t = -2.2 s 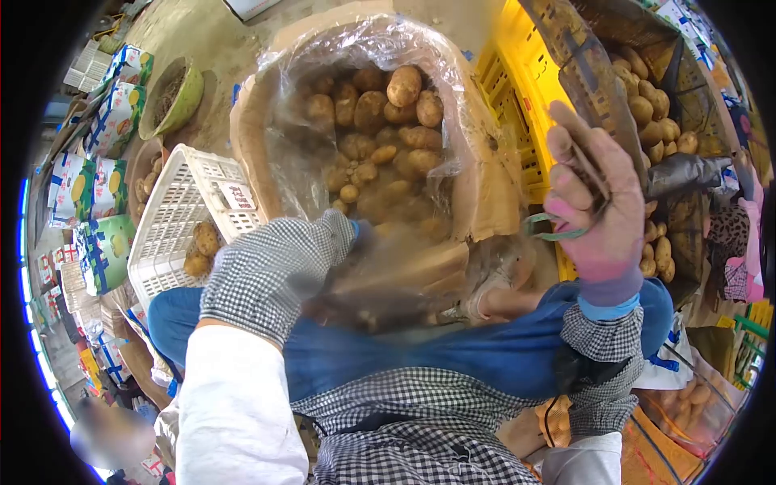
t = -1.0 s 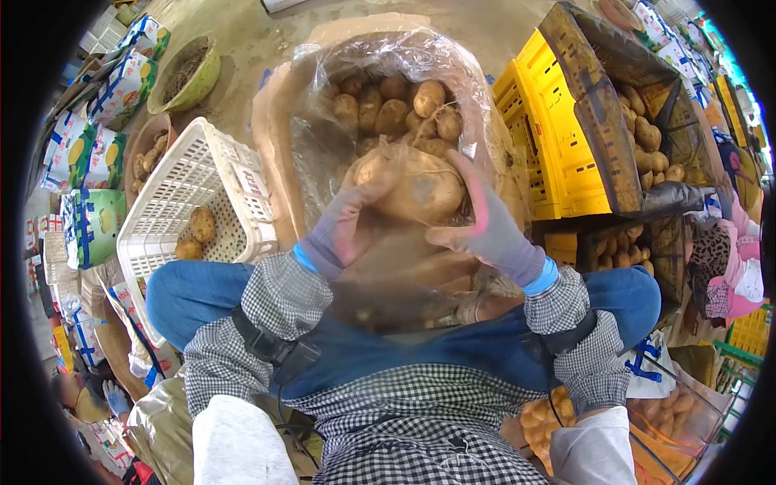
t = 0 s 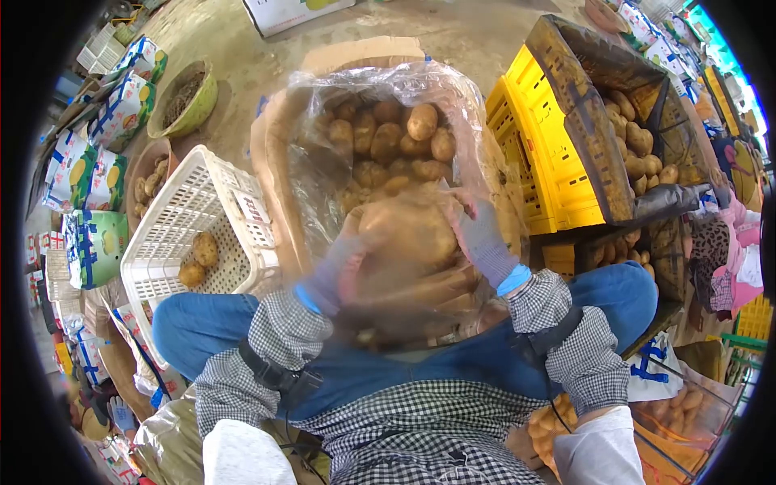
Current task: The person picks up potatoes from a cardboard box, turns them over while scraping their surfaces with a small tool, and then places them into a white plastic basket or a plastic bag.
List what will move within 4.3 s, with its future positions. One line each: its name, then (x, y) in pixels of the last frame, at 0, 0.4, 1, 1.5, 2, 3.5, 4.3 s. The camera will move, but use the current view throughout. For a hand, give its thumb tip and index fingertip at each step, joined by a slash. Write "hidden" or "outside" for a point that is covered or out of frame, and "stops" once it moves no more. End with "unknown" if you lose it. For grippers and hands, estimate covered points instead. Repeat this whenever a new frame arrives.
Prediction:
large oblong potato: (407, 230) (388, 210) (392, 200) (391, 205) (394, 209) (399, 219) (392, 226)
small scraping knife with green cord: (458, 200) (488, 173) (428, 196) (422, 207) (414, 214) (428, 195) (409, 218)
left hand: (379, 213)/(393, 199) (372, 226)/(372, 192) (397, 225)/(370, 197) (393, 231)/(368, 203) (393, 232)/(366, 203) (418, 249)/(383, 199) (405, 252)/(382, 200)
right hand: (431, 212)/(436, 191) (476, 182)/(481, 154) (429, 215)/(424, 179) (431, 220)/(425, 186) (422, 230)/(416, 196) (423, 213)/(422, 185) (408, 237)/(403, 208)

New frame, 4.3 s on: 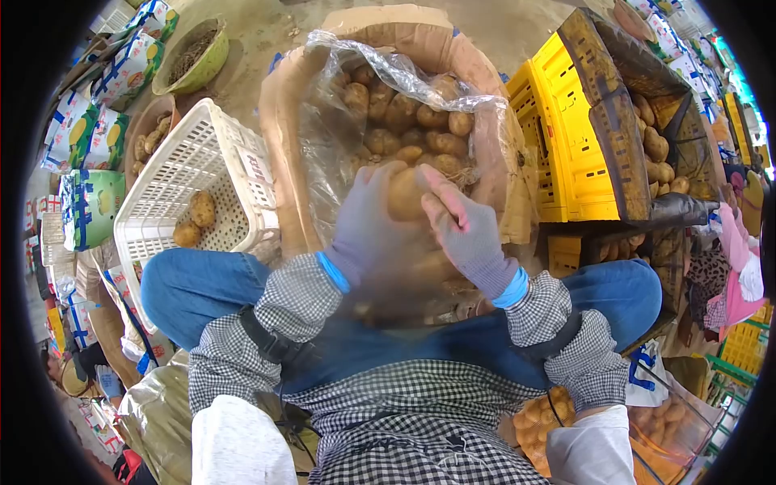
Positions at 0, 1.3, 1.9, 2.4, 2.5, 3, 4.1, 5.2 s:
large oblong potato: (409, 194) (415, 175) (417, 168) (416, 163) (417, 158) (431, 164) (418, 163) (240, 129)
small scraping knife with green cord: (428, 187) (448, 166) (451, 172) (488, 147) (487, 153) hidden hidden hidden
left hand: (419, 222)/(401, 165) (431, 214)/(403, 148) (431, 206)/(388, 144) (430, 204)/(391, 143) (427, 199)/(391, 138) (398, 161)/(416, 143) (391, 164)/(417, 161) (259, 135)/(237, 122)
right hand: (426, 207)/(423, 176) (440, 192)/(441, 156) (450, 191)/(456, 155) (475, 173)/(473, 146) (478, 164)/(471, 144) (461, 196)/(455, 136) (451, 207)/(435, 169) (503, 171)/(501, 149)

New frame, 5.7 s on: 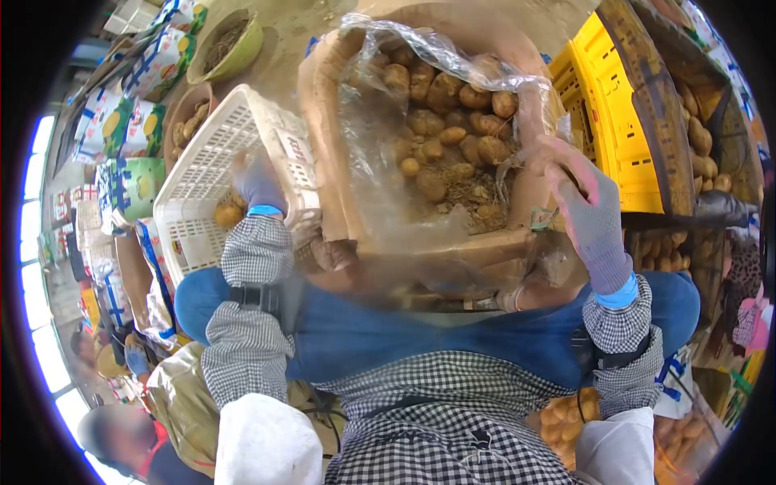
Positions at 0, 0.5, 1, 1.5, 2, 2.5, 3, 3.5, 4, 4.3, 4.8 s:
large oblong potato: (244, 170) (254, 215) stops
round brown potato: hidden hidden (458, 147) (466, 165) (466, 167) (459, 173) (475, 172) (461, 173) (453, 178) stops
small scraping knife with green cord: (558, 167) (614, 182) (563, 133) (533, 137) (506, 141) (513, 149) (493, 165) (472, 183) (475, 175) (477, 170) (480, 163)
left hand: (266, 144)/(257, 140) (465, 193)/(464, 178) (464, 142)/(480, 126) (436, 147)/(488, 150) (440, 148)/(479, 142) (425, 148)/(469, 144) (455, 154)/(495, 158) (436, 142)/(473, 161) (439, 142)/(478, 163) (427, 146)/(466, 170) (428, 153)/(464, 175)
right hand: (556, 172)/(545, 141) (595, 175)/(592, 137) (561, 161)/(559, 116) (481, 191)/(475, 151) (506, 164)/(502, 130) (518, 166)/(510, 140) (488, 188)/(499, 145) (485, 196)/(476, 154) (481, 196)/(475, 154) (479, 199)/(471, 159) (483, 191)/(481, 152)

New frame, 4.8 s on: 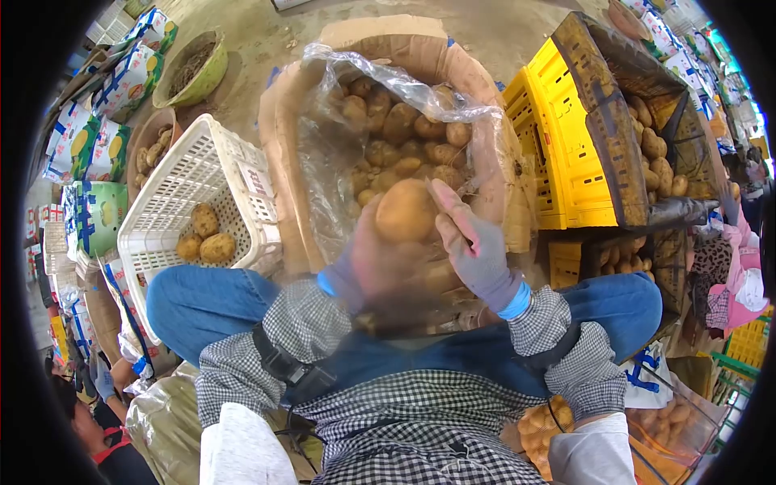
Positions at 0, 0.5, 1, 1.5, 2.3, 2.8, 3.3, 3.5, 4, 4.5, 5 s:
round brown potato: (406, 211) (404, 212) (400, 198) (435, 197) (432, 205) (420, 221) (91, 253) hidden hidden outside outside
small scraping knife with green cord: (435, 196) (455, 194) (473, 192) hidden hidden hidden hidden hidden hidden hidden hidden
yellow-green plastic bag of potatoes: (164, 424) (164, 424) (164, 424) (164, 424) (164, 424) (164, 424) (164, 424) (164, 424) (164, 424) (190, 484) (204, 462)
left hand: (385, 188)/(421, 208) (385, 198)/(418, 214) (381, 196)/(407, 190) (438, 225)/(414, 171) (433, 238)/(409, 162) (434, 238)/(424, 195) (80, 262)/(109, 210) unknown
right hand: (439, 223)/(436, 186) (436, 239)/(419, 208) (462, 211)/(455, 182) (448, 221)/(438, 185) (439, 242)/(445, 175) (437, 245)/(441, 184) (464, 168)/(438, 145) (483, 136)/(469, 107) (490, 119)/(469, 107) (508, 128)/(485, 114) (494, 139)/(470, 125)

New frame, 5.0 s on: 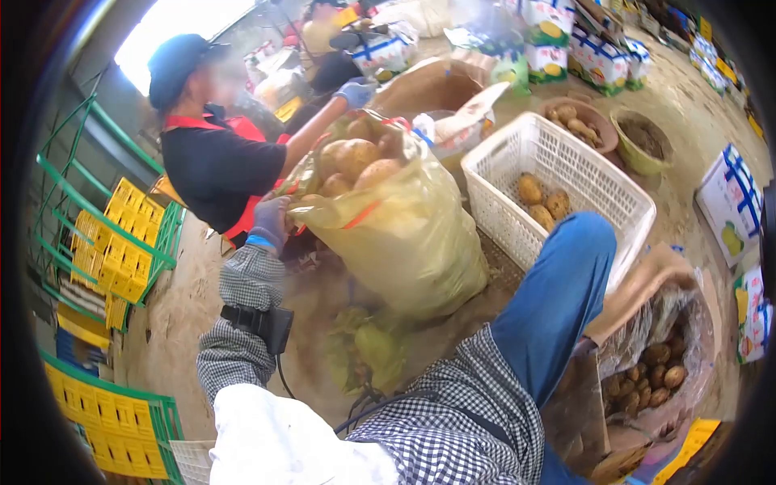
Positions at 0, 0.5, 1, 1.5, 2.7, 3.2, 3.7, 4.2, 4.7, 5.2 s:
small scraping knife with green cord: hidden (673, 444) (672, 463) (670, 475) hidden hidden hidden hidden hidden hidden
yellow-green plastic bag of potatoes: (390, 233) (459, 261) (516, 221) stops
left hand: (288, 197)/(289, 188) (342, 139)/(353, 123) (627, 364)/(628, 363) (575, 364)/(578, 362) (667, 409)/(678, 397) (658, 412)/(673, 400) (667, 408)/(666, 405) (672, 398)/(655, 416) (655, 415)/(671, 394) (660, 413)/(669, 398)
right hand: (687, 417)/(688, 403) (684, 441)/(689, 427) (665, 467)/(668, 458) (658, 478)/(665, 467) (669, 420)/(667, 404) (656, 420)/(671, 406) (646, 417)/(672, 406) (652, 414)/(669, 410) (666, 420)/(661, 409) (651, 425)/(668, 414)

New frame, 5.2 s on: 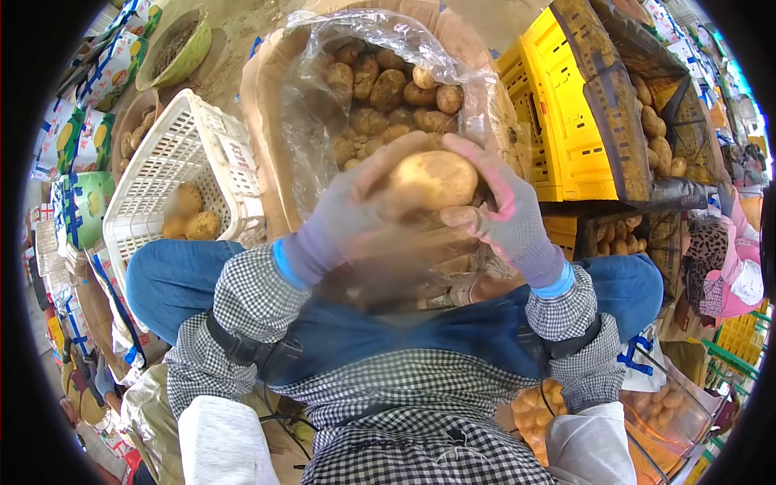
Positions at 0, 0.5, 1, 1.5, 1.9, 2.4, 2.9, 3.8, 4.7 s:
pale yellow oval potato: (433, 181) (439, 204) (430, 196) (441, 190) (609, 128) hidden hidden hidden hidden
small scraping knife with green cord: hidden hidden hidden hidden hidden (659, 168) (577, 134) hidden hidden
left hand: (422, 204)/(417, 144) (455, 238)/(449, 168) (428, 233)/(428, 164) (413, 176)/(425, 159) (378, 158)/(375, 132) (448, 219)/(445, 213) (446, 189)/(451, 164) (399, 172)/(418, 159) (427, 229)/(434, 146)
right hand: (444, 221)/(452, 148) (454, 191)/(449, 169) (454, 180)/(441, 171) (429, 221)/(452, 145) (644, 135)/(619, 113) (682, 160)/(663, 132) (561, 167)/(554, 134) (422, 228)/(435, 135) (468, 205)/(460, 144)

